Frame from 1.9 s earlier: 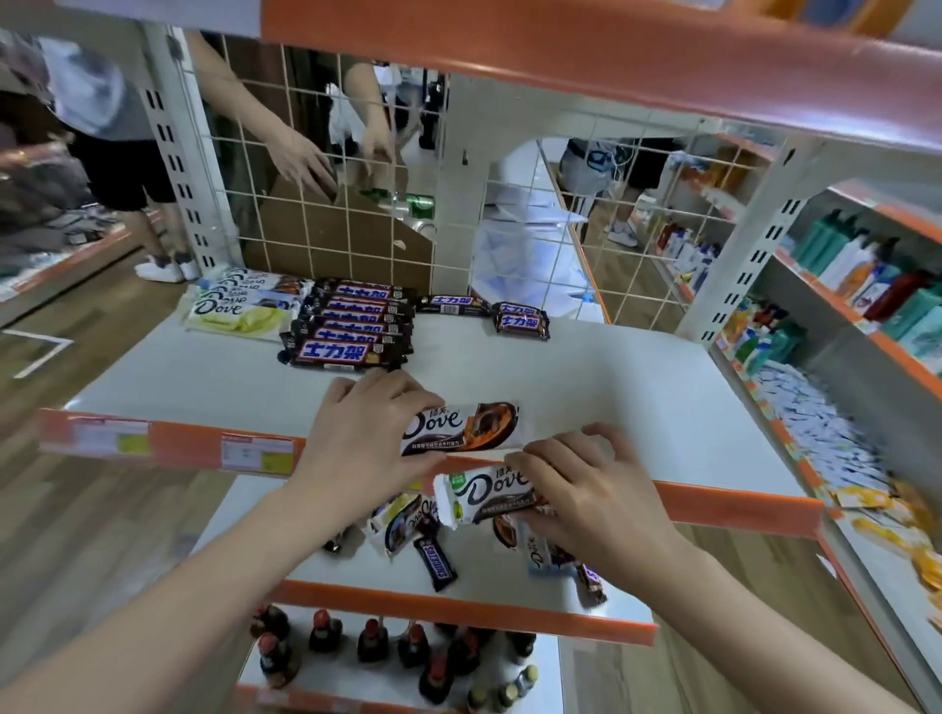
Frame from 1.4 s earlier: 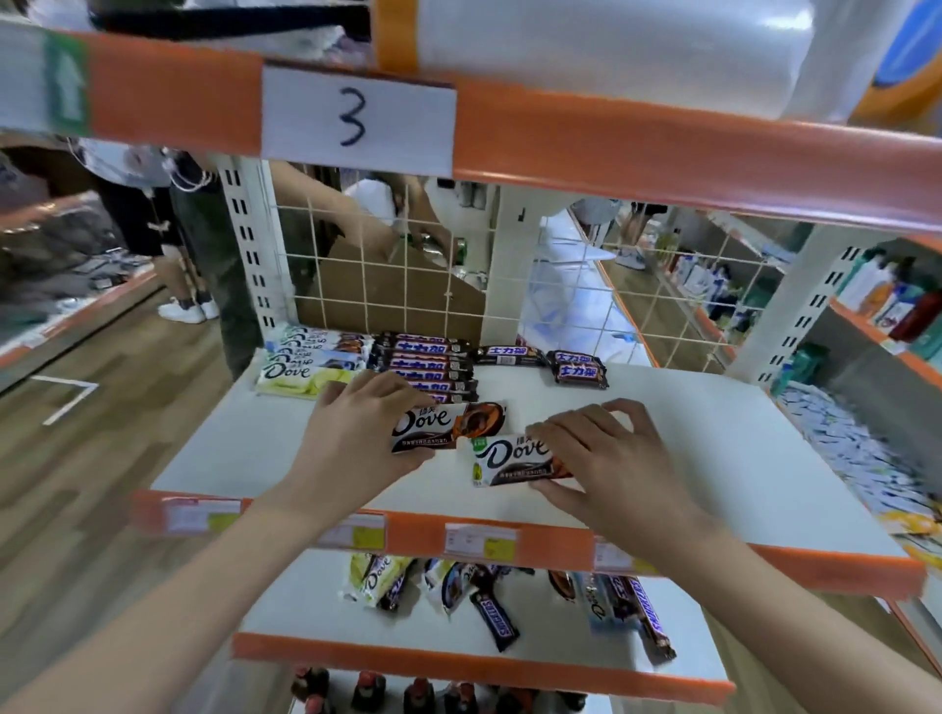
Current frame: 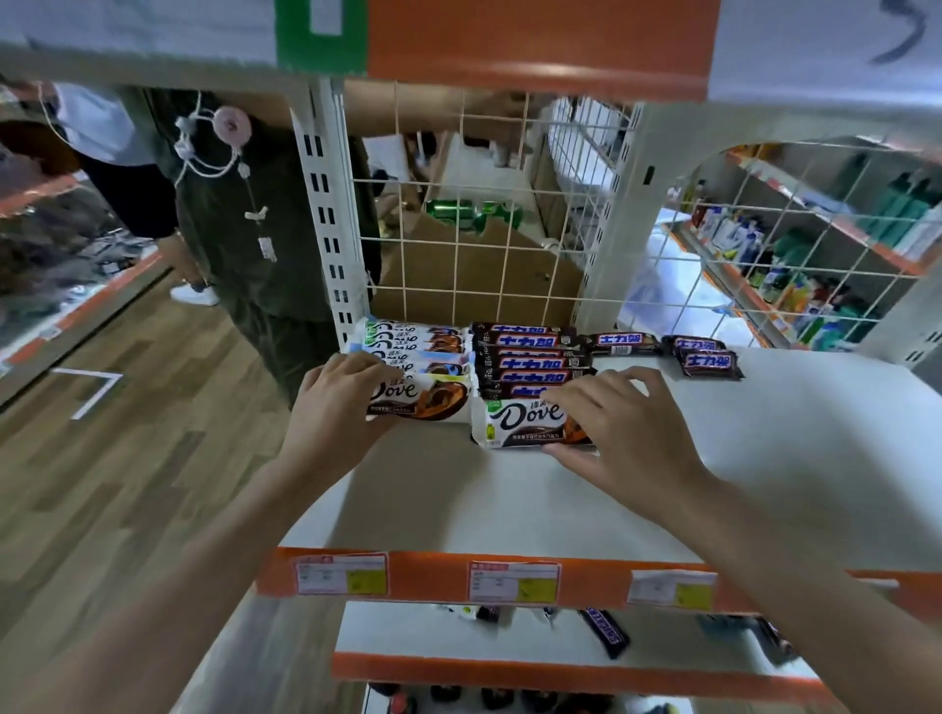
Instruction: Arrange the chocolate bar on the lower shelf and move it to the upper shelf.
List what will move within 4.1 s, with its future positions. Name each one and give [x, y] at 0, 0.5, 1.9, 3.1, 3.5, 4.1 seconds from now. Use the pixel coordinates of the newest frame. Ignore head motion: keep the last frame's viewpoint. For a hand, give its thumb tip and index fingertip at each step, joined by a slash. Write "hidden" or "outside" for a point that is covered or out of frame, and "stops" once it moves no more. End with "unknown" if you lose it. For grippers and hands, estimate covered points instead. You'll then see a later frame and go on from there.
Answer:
white and brown Dove bar: [414, 397] [408, 396] [397, 383] [397, 383] [397, 383] hidden
white and brown Dove bar: [531, 421] [477, 417] [391, 407] [404, 410] stops
left hand: [399, 412]/[399, 366] [400, 415]/[392, 365] [375, 426]/[370, 362] [612, 461]/[608, 393] [709, 521]/[695, 444] [854, 649]/[827, 559]
right hand: [548, 449]/[553, 398] [490, 444]/[498, 394] [425, 417]/[420, 387] [744, 472]/[742, 432] [841, 517]/[824, 470] outside/[933, 591]

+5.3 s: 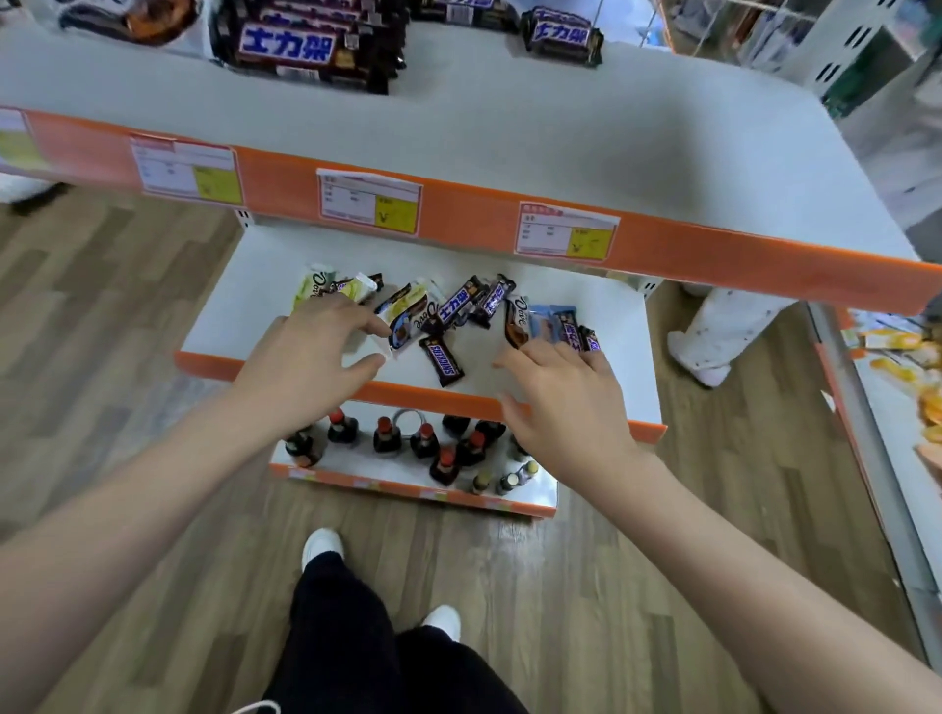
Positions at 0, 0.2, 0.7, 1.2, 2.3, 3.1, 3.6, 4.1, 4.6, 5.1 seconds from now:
small Snickers bar: [442, 359] [442, 359] [442, 359] [442, 359] [456, 361] [431, 355] [420, 352] [416, 352] [417, 347] [416, 339]
large Snickers bar: [458, 303] [458, 303] [458, 303] [458, 303] [458, 303] [463, 300] [447, 343] [446, 358] [460, 363] [469, 364]
left hand: [385, 349]/[387, 328] [379, 348]/[387, 328] [393, 352]/[399, 342] [401, 372]/[406, 362] [428, 367]/[431, 343] [427, 361]/[421, 340] [417, 358]/[413, 336] [420, 356]/[411, 336] [420, 352]/[411, 334] [415, 350]/[402, 330]
right hand: [513, 391]/[510, 368] [503, 377]/[495, 351] [484, 361]/[481, 341] [452, 361]/[437, 334] [465, 365]/[464, 347] [471, 347]/[467, 316] [450, 356]/[438, 332] [460, 359]/[455, 339] [478, 369]/[485, 362] [505, 387]/[499, 360]

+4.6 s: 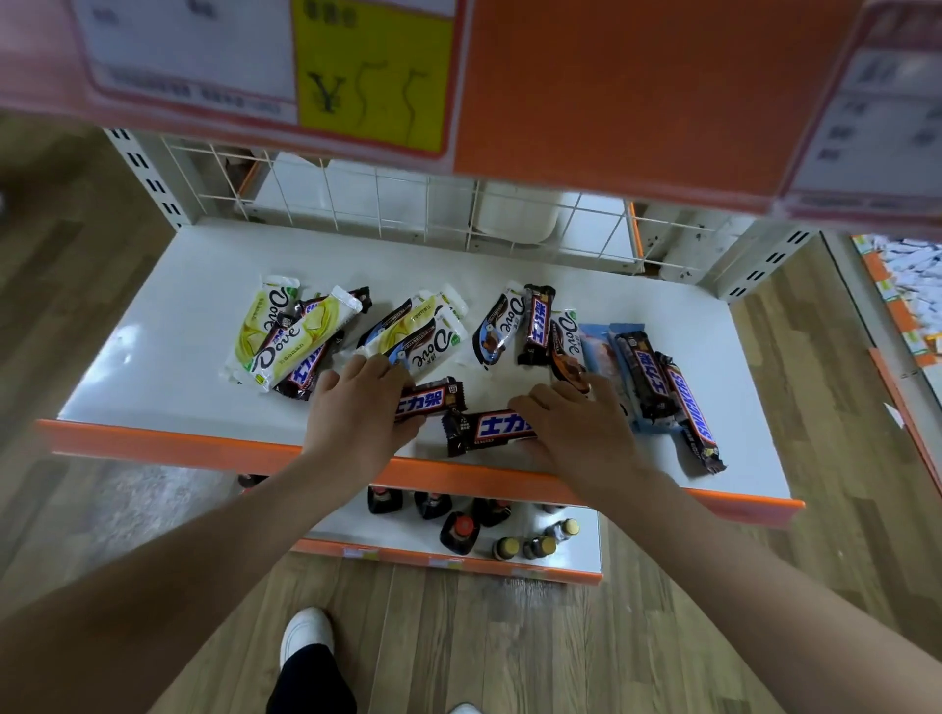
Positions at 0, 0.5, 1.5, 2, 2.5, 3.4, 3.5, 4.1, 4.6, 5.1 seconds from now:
small Snickers bar: [424, 400] [424, 400] [405, 467] hidden hidden outside outside outside outside outside
large Snickers bar: [495, 427] [516, 438] [867, 564] hidden hidden outside outside outside outside outside
left hand: [429, 408]/[413, 379] [422, 417]/[400, 383] [400, 570]/[360, 412] unknown
right hand: [520, 432]/[529, 418] [573, 469]/[563, 427] [909, 591]/outside unknown

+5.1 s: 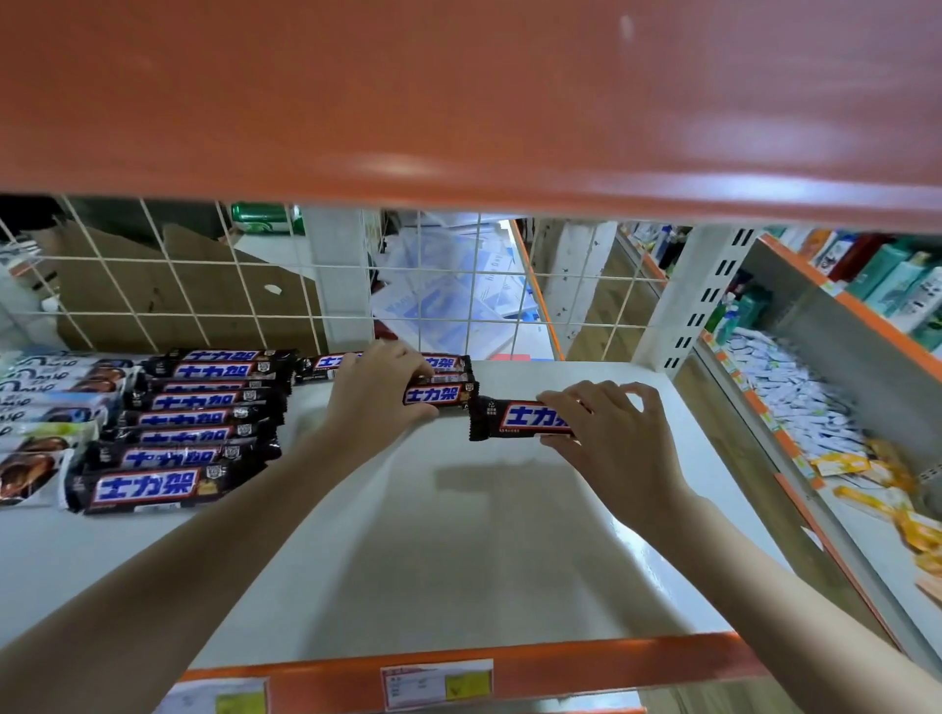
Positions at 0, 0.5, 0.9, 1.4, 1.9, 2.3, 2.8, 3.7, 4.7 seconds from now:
large Snickers bar: [527, 418] [514, 421] [449, 428] [267, 469] [104, 502] [104, 515] [91, 515] [142, 531] [142, 531]
left hand: [438, 408]/[430, 371] [438, 411]/[428, 369] [376, 415]/[367, 371] [199, 473]/[206, 406] [32, 530]/[59, 438] [46, 520]/[77, 433] [54, 526]/[83, 442] [177, 559]/[204, 487] outside
right hand: [549, 434]/[556, 398] [539, 438]/[544, 402] [483, 445]/[484, 408] [316, 491]/[320, 444] [169, 524]/[169, 477] [147, 531]/[165, 486] [132, 531]/[168, 479] [279, 574]/[308, 505] outside

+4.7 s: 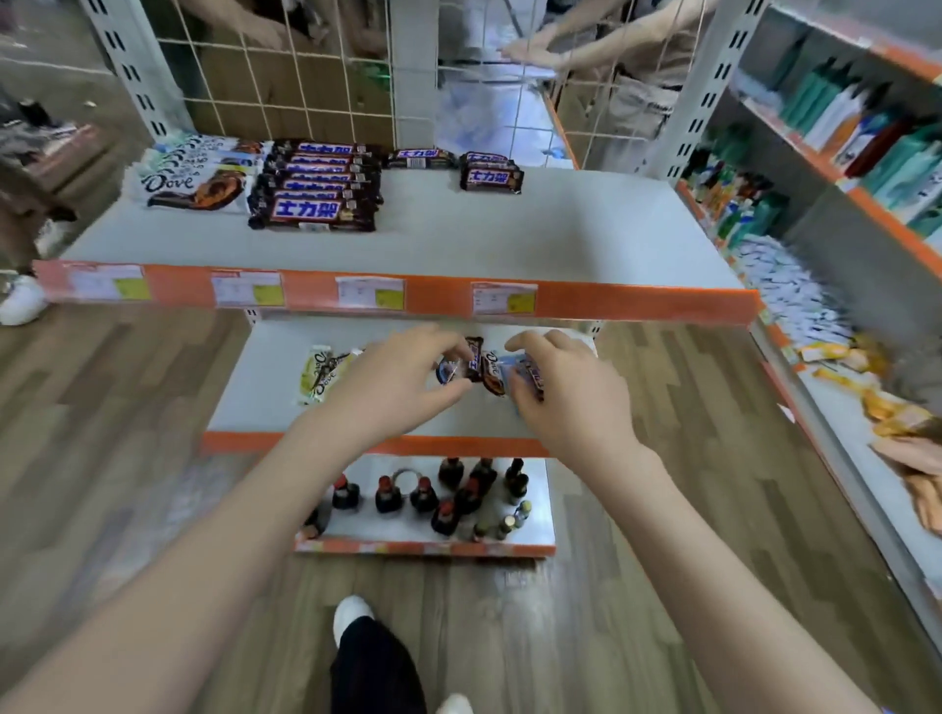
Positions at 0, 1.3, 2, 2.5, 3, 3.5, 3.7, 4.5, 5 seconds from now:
yellow Dove bar: hidden [396, 371] [396, 371] [396, 371] [410, 388] [426, 409] [420, 409] [413, 405] [409, 408]
white and blue Dove bar: hidden [402, 386] [402, 386] [423, 392] [438, 392] [453, 396] [453, 396] [452, 390] [456, 401]
left hand: [471, 378]/[473, 358] [395, 438]/[395, 422] [395, 416]/[387, 389] [407, 409]/[417, 399] [412, 403]/[413, 392] [416, 407]/[426, 379] [417, 412]/[421, 389] [398, 428]/[389, 404] [402, 442]/[391, 410]
right hand: [514, 369]/[513, 345] [460, 428]/[454, 411] [437, 419]/[433, 403] [421, 408]/[420, 389] [442, 405]/[442, 387] [455, 405]/[468, 383] [456, 404]/[467, 390] [472, 419]/[478, 393] [484, 432]/[486, 399]

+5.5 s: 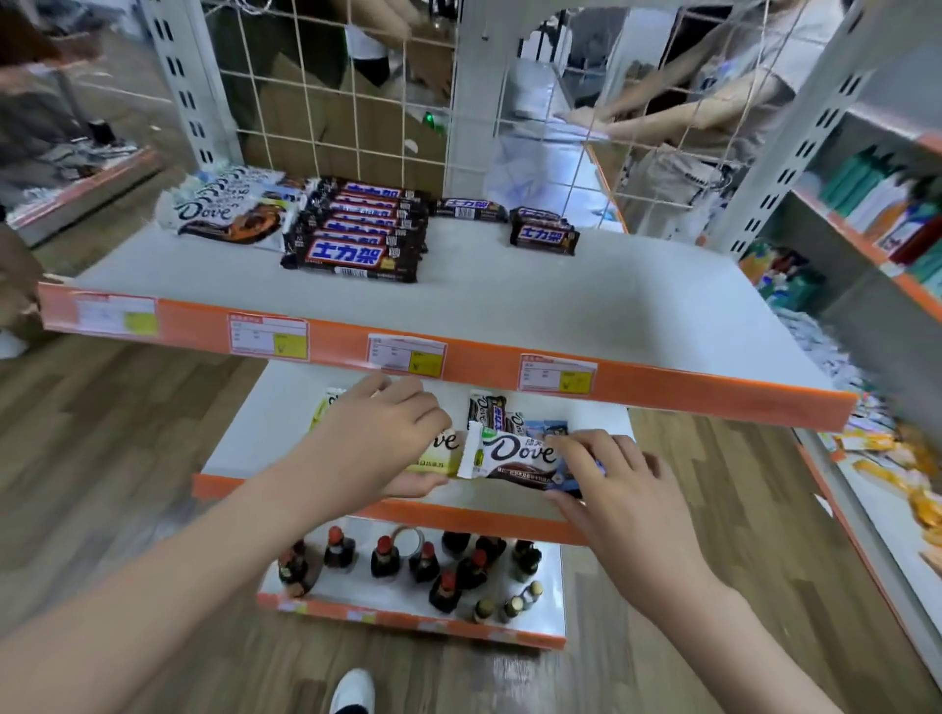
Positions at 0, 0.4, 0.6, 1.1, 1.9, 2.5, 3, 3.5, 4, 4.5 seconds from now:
yellow Dove bar: [436, 452] [426, 406] [403, 375] [288, 260] [187, 205] [205, 206] [206, 216] [148, 198] [174, 194] [174, 194]
white and blue Dove bar: [518, 458] [512, 413] [496, 383] [383, 283] [293, 220] [273, 195] [268, 193] [230, 215] [207, 235] [197, 229]
left hand: [434, 488]/[424, 437] [428, 438]/[418, 387] [406, 410]/[402, 354] [290, 306]/[303, 247] [201, 240]/[211, 200] [208, 237]/[216, 194] [205, 245]/[207, 205] [164, 224]/[198, 180] [135, 229]/[170, 186] [153, 244]/[167, 194]
right hand: [557, 499]/[564, 448] [561, 448]/[571, 396] [545, 418]/[548, 364] [422, 312]/[429, 263] [307, 244]/[318, 205] [285, 218]/[300, 181] [283, 217]/[295, 179] [243, 235]/[255, 198] [225, 254]/[225, 219] [213, 250]/[224, 212]

